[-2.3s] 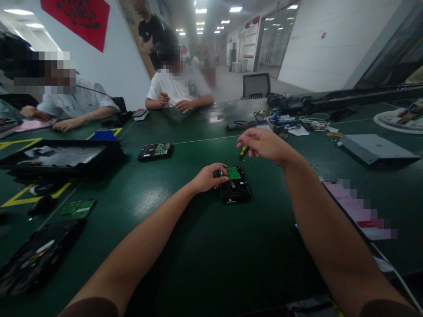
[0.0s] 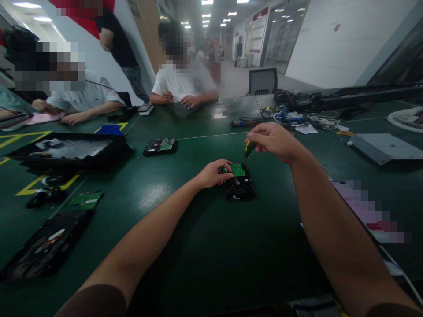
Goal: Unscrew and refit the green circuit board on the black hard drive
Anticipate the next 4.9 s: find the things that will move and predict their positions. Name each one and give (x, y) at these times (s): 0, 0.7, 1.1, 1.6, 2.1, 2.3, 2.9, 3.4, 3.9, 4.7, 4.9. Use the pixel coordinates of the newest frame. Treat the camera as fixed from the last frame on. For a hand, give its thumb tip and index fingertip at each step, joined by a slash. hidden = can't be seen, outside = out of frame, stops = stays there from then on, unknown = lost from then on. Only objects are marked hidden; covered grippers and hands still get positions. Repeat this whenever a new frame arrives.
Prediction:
right hand: (243, 134)/(248, 139) (244, 133)/(247, 138) (247, 132)/(248, 139) (246, 133)/(246, 138) (244, 134)/(245, 141) (243, 139)/(243, 144) (240, 138)/(241, 143) (241, 134)/(241, 140) (243, 133)/(245, 140) (243, 141)/(240, 142) (244, 146)/(245, 145)

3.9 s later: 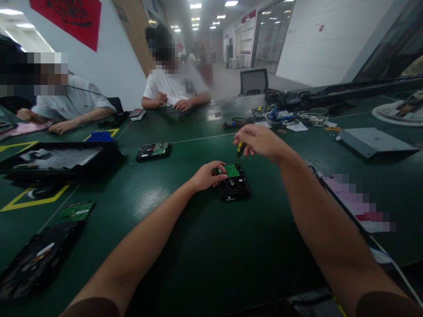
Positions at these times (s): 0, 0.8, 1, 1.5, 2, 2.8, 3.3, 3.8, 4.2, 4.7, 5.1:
right hand: (233, 134)/(236, 140) (233, 142)/(231, 143) (235, 147)/(236, 146) (233, 141)/(232, 146) (233, 143)/(235, 148) (233, 140)/(234, 144) (232, 137)/(235, 140) (233, 140)/(237, 142) (234, 138)/(235, 144) (234, 143)/(238, 146) (235, 138)/(234, 142)

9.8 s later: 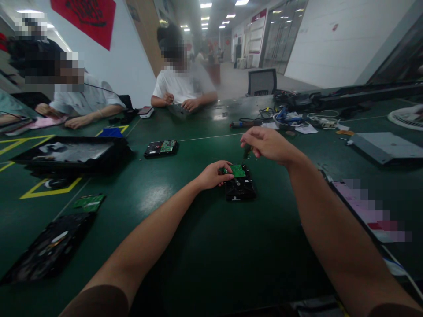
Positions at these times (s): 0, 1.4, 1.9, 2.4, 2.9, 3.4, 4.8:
right hand: (241, 137)/(243, 143) (240, 140)/(242, 146) (242, 142)/(244, 146) (243, 141)/(245, 144) (242, 139)/(242, 143) (241, 137)/(243, 137) (246, 136)/(246, 135)

